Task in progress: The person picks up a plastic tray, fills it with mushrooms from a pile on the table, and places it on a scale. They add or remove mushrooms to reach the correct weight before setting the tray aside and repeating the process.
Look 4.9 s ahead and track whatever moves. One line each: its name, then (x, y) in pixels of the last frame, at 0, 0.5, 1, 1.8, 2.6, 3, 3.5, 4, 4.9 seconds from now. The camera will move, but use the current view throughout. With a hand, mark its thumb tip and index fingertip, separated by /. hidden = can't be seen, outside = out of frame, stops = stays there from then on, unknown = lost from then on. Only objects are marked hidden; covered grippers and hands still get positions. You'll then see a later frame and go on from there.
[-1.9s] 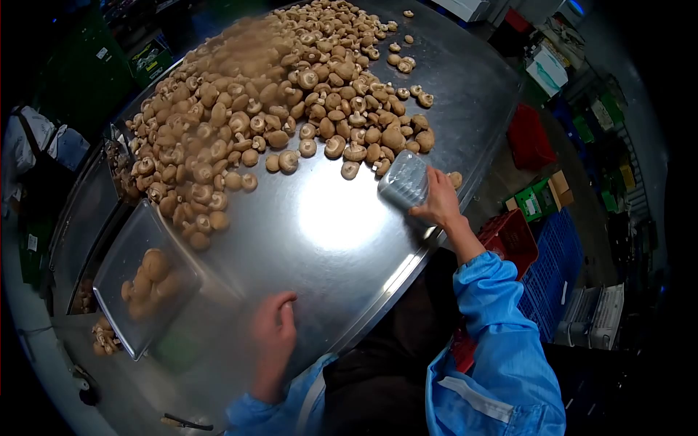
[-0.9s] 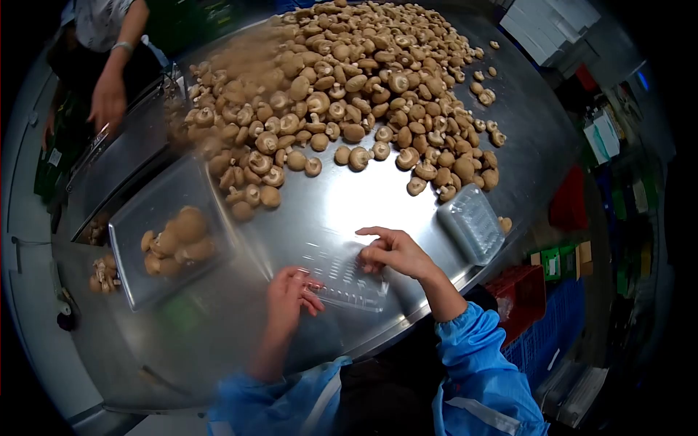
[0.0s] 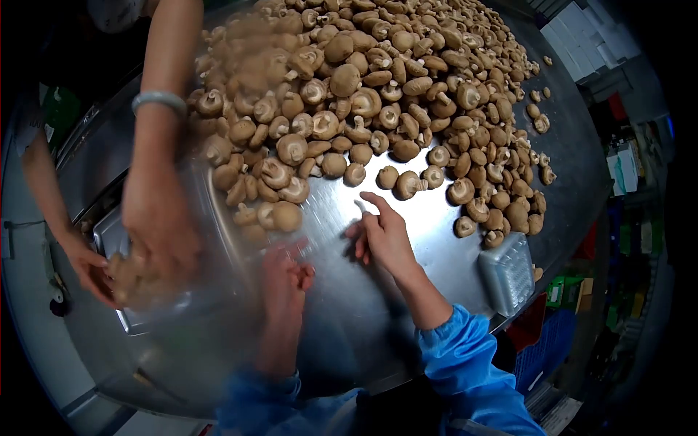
clear plastic tray: (311, 216) (312, 186) (342, 229) (341, 177) (188, 286) (186, 287) (192, 286) (181, 271) (182, 278)
brown mushroom: hidden hidden hidden hidden (318, 265) (322, 247) (252, 275) (185, 259) (185, 259)
left hand: (288, 256)/(285, 239) (291, 217)/(287, 208) (309, 255)/(308, 241) (305, 210)/(287, 179) (161, 323)/(156, 301) (130, 320)/(118, 304) (200, 325)/(162, 287) (183, 309)/(145, 279) (161, 304)/(134, 270)
right hand: (367, 217)/(361, 197) (370, 184)/(362, 170) (395, 238)/(387, 222) (398, 193)/(396, 172) (251, 298)/(252, 273) (324, 264)/(317, 245) (256, 288)/(254, 257) (217, 257)/(212, 219) (215, 317)/(200, 284)

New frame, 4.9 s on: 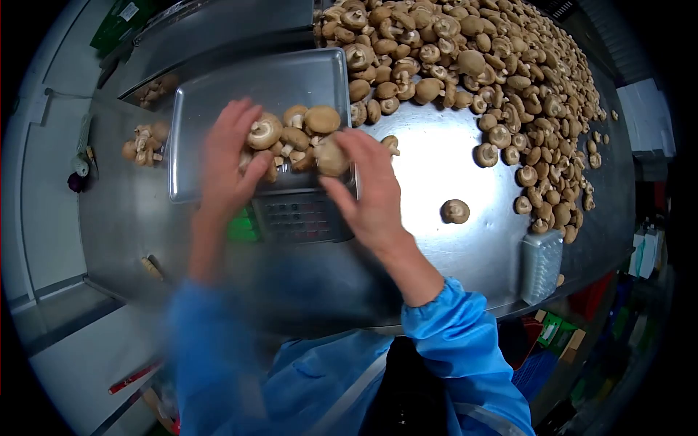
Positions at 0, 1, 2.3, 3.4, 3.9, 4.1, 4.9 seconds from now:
stack of clear plastic trays: (542, 266) (542, 266) (547, 265) (554, 264) (555, 267) (552, 267) (561, 274)
left hand: (266, 154)/(256, 109) (182, 180)/(173, 151) (396, 233)/(406, 217) (532, 276)/(532, 256) (536, 272)/(529, 267) (540, 274)/(534, 270) (547, 286)/(535, 275)
right hand: (327, 183)/(343, 137) (388, 204)/(396, 174) (533, 288)/(562, 279) (544, 282)/(569, 258) (545, 280)/(570, 256) (542, 280)/(565, 256) (553, 286)/(575, 263)

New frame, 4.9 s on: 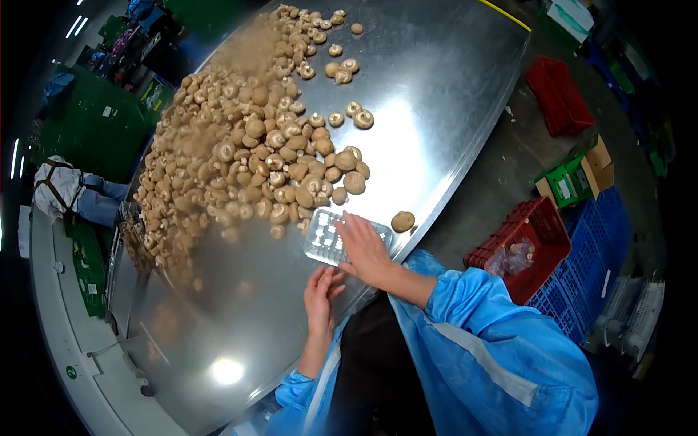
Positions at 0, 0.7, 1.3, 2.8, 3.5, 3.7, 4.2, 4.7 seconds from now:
clear plastic tray: hidden hidden (349, 233) (349, 190) (293, 180) (250, 216) (295, 118) (311, 114)
pile of brown mushrooms: (234, 153) (234, 153) (234, 153) (234, 153) (226, 155) (218, 158) (201, 153) (220, 144)
left hand: (326, 274)/(327, 266) (332, 269)/(336, 262) (332, 269)/(336, 262) (297, 286)/(300, 276) (289, 230)/(257, 214) (260, 249)/(230, 243) (238, 304)/(218, 304) (236, 316)/(226, 318)
right hand: (343, 262)/(339, 223) (344, 264)/(336, 232) (341, 267)/(328, 247) (373, 180)/(366, 154) (296, 162)/(291, 152) (253, 209)/(250, 194) (306, 106)/(302, 94) (318, 97)/(315, 91)

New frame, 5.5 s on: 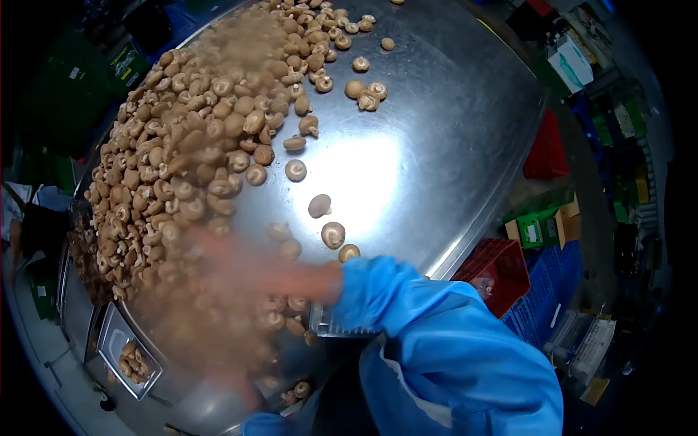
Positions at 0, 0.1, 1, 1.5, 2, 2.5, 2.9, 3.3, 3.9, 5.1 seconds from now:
clear plastic tray: (272, 190) (263, 198) (391, 270) (396, 362) (425, 351) (407, 357) (387, 363) (361, 368) (446, 243) (333, 34)
pile of brown mushrooms: (196, 158) (190, 163) (182, 216) (182, 216) (182, 216) (182, 216) (182, 216) (182, 216) (182, 216) (212, 142)
left hand: (218, 357)/(205, 357) (215, 356)/(200, 355) (214, 349)/(202, 352) (202, 372)/(191, 371) (288, 296)/(289, 286) (289, 289)/(287, 286) (208, 349)/(218, 343) (213, 428)/(224, 428) (256, 414)/(253, 413) (343, 183)/(332, 172)
right hand: (216, 251)/(201, 235) (288, 197)/(277, 179) (402, 224)/(395, 212) (406, 343)/(395, 333) (442, 338)/(434, 326) (426, 346)/(418, 332) (404, 356)/(395, 341) (375, 358)/(365, 348) (449, 221)/(432, 210) (338, 24)/(329, 17)

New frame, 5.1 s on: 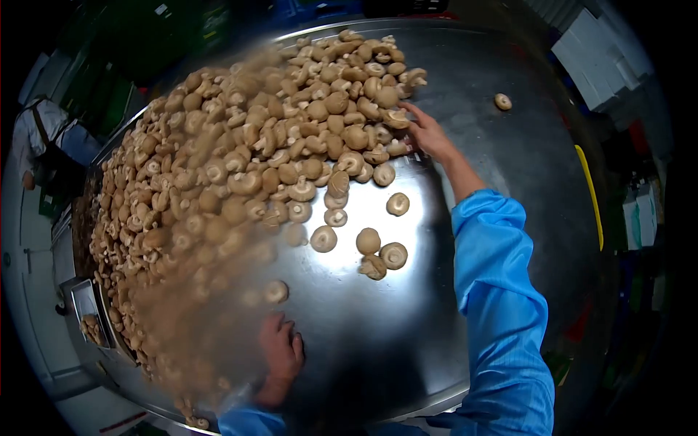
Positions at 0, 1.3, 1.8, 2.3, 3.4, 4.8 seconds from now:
clear plastic tray: (393, 133) hidden (386, 235) (209, 272) (482, 123) hidden
pile of brown mushrooms: (229, 180) (186, 213) (186, 239) (168, 259) (193, 195) (154, 234)
right hand: (404, 122)/(400, 102) (165, 244)/(164, 236) (403, 227)/(403, 199) (215, 269)/(199, 234) (496, 117)/(500, 105) (135, 262)/(132, 246)

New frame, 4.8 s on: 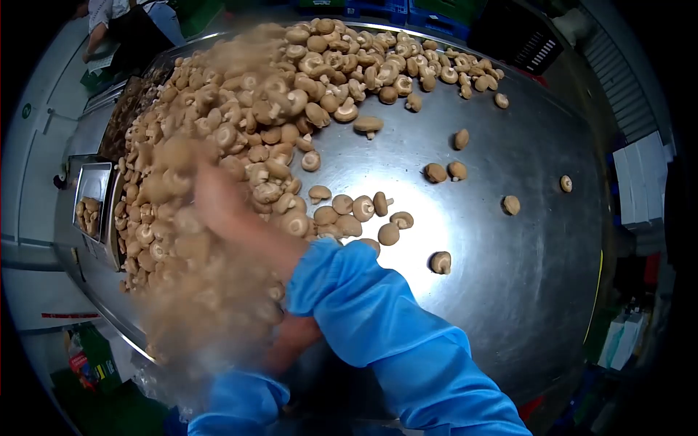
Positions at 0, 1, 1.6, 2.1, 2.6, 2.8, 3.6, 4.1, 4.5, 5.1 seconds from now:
clear plastic tray: hidden (418, 204) (239, 231) (138, 236) (247, 281) (306, 327) (246, 434) outside outside outside
pile of brown mushrooms: (229, 147) (244, 185) (181, 203) (182, 200) hidden hidden hidden hidden hidden hidden
left hand: (329, 314)/(328, 293) (327, 312)/(326, 293) (332, 317)/(326, 297) (341, 314)/(335, 294) (337, 313)/(333, 294) (324, 307)/(321, 289) (280, 424)/(283, 421) outside outside outside
right hand: (199, 166)/(200, 147) (438, 195)/(437, 170) (240, 237)/(242, 193) (156, 234)/(132, 190) (264, 276)/(267, 238) (317, 329)/(330, 298) outside outside outside outside

